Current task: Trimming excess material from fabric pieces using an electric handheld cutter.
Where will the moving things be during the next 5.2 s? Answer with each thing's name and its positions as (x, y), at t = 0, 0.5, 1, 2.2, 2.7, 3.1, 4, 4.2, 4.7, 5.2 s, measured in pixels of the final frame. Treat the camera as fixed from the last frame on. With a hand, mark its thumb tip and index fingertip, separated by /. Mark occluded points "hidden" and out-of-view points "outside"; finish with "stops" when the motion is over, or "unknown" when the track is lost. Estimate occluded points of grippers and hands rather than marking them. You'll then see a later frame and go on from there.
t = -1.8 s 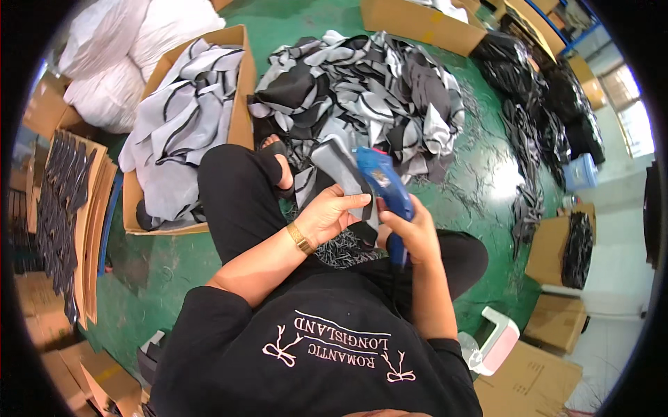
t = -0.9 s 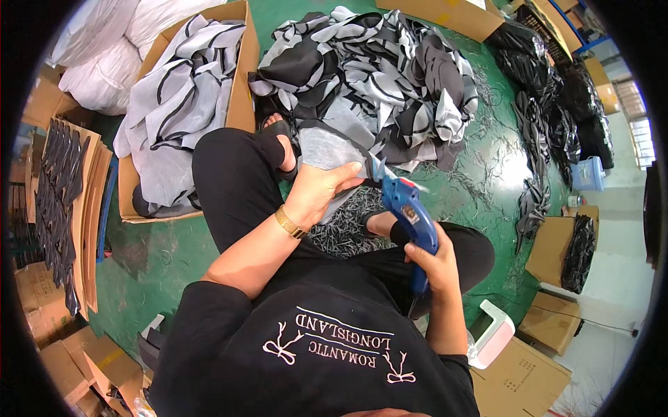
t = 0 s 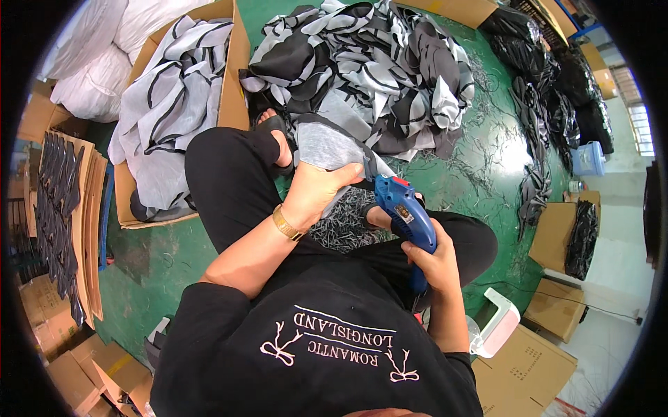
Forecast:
blue electric fabric cutter: (409, 219) (414, 217) (399, 173) (412, 223) (415, 219) (424, 181) (416, 226) (414, 223) (421, 207) (421, 225)
gray fabric piece with black trim: (332, 150) (339, 155) (362, 176) (346, 167) (350, 173) (361, 182) (351, 183) (355, 187) (364, 195) (359, 179)
left hand: (359, 165)/(355, 150) (356, 185)/(352, 147) (376, 195)/(381, 173) (356, 170)/(359, 157) (363, 184)/(366, 168) (368, 197)/(375, 176) (368, 151)/(379, 144) (373, 155)/(383, 148) (381, 173)/(390, 158) (370, 158)/(376, 138)
right hand: (405, 246)/(412, 225) (409, 245)/(412, 222) (384, 206)/(401, 179) (411, 252)/(416, 229) (411, 249)/(416, 227) (411, 218)/(417, 194) (415, 257)/(407, 237) (411, 256)/(400, 235) (420, 242)/(405, 223) (421, 257)/(410, 237)

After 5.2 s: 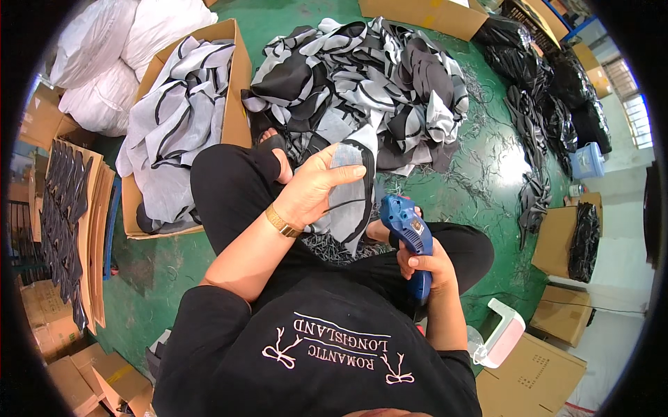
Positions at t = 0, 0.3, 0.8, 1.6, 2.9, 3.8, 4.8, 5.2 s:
blue electric fabric cutter: (413, 234) (411, 234) (413, 219) (407, 233) (411, 231) (393, 185) (409, 219) (411, 216)
gray fabric piece with black trim: (351, 190) (349, 192) (357, 182) (348, 180) (351, 191) (365, 217) (341, 159) (340, 160)
left hand: (360, 169)/(366, 152) (365, 178)/(370, 153) (372, 192)/(378, 166) (349, 155)/(353, 150) (352, 199)/(343, 194) (359, 171)/(368, 177) (358, 165)/(359, 154) (355, 169)/(360, 159)
right hand: (413, 263)/(403, 246) (411, 265)/(401, 247) (413, 249)/(402, 233) (404, 259)/(415, 238) (409, 261)/(412, 239) (385, 222)/(395, 195) (403, 247)/(405, 227) (405, 245)/(407, 226)

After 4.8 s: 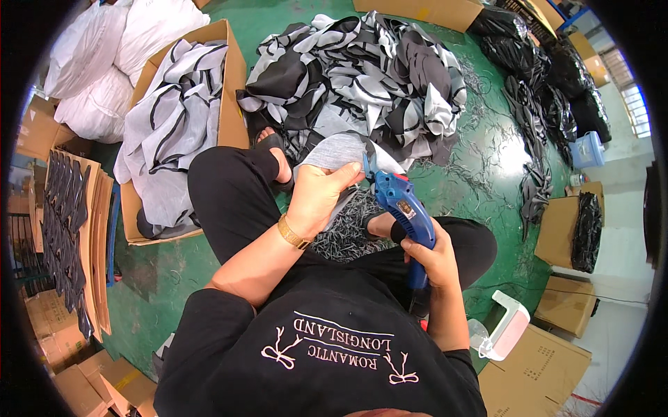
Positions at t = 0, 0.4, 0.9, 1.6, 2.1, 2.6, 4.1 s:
blue electric fabric cutter: (410, 215) (411, 212) (414, 210) (392, 171) (412, 227) (412, 219) (410, 242)
gray fabric piece with black trim: (338, 156) (337, 158) (339, 167) (355, 183) (340, 169) (345, 167) (357, 178)
left hand: (356, 162)/(357, 151) (353, 167)/(358, 157) (344, 178)/(356, 168) (363, 175)/(369, 171) (349, 160)/(354, 154) (354, 174)/(359, 165) (361, 179)/(371, 170)
right hand: (405, 244)/(406, 223) (407, 242)/(408, 222) (411, 240)/(411, 224) (387, 202)/(395, 181) (410, 255)/(416, 234) (411, 248)/(415, 226) (407, 270)/(401, 255)

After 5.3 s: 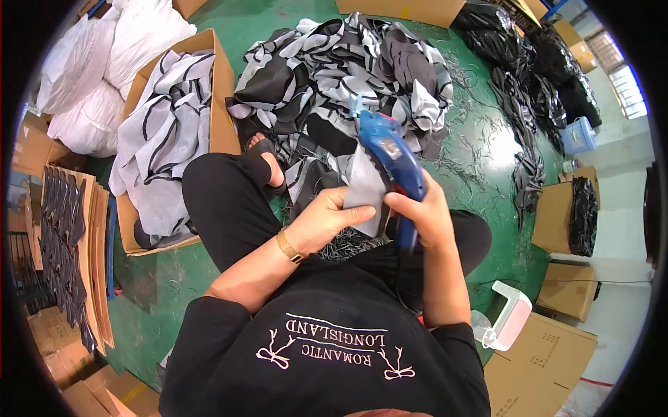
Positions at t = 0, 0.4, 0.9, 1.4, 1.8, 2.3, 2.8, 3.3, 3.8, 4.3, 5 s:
blue electric fabric cutter: (398, 162) (395, 179) (397, 217) (399, 214) (401, 222) (398, 219) (398, 221) (402, 199) (436, 173) (433, 163) (422, 165)
gray fabric piece with black trim: (363, 188) (348, 204) (333, 175) (333, 178) (333, 176) (333, 183) (341, 209) (338, 209) (182, 108) (146, 148) (167, 176)
left hand: (368, 205)/(378, 194) (345, 177)/(352, 175) (332, 173)/(338, 166) (335, 180)/(341, 170) (333, 175)/(340, 165) (331, 186)/(341, 173) (328, 206)/(343, 188) (321, 204)/(340, 188) (157, 136)/(150, 132) (140, 197)/(132, 206) (222, 191)/(211, 187)
right hand: (390, 200)/(395, 179) (390, 207)/(395, 190) (397, 243)/(400, 225) (399, 241)/(398, 220) (401, 250)/(401, 230) (398, 249)/(396, 227) (398, 251)/(395, 228) (400, 225)/(392, 213) (433, 192)/(426, 182) (432, 181)/(426, 174) (418, 176)/(418, 176)

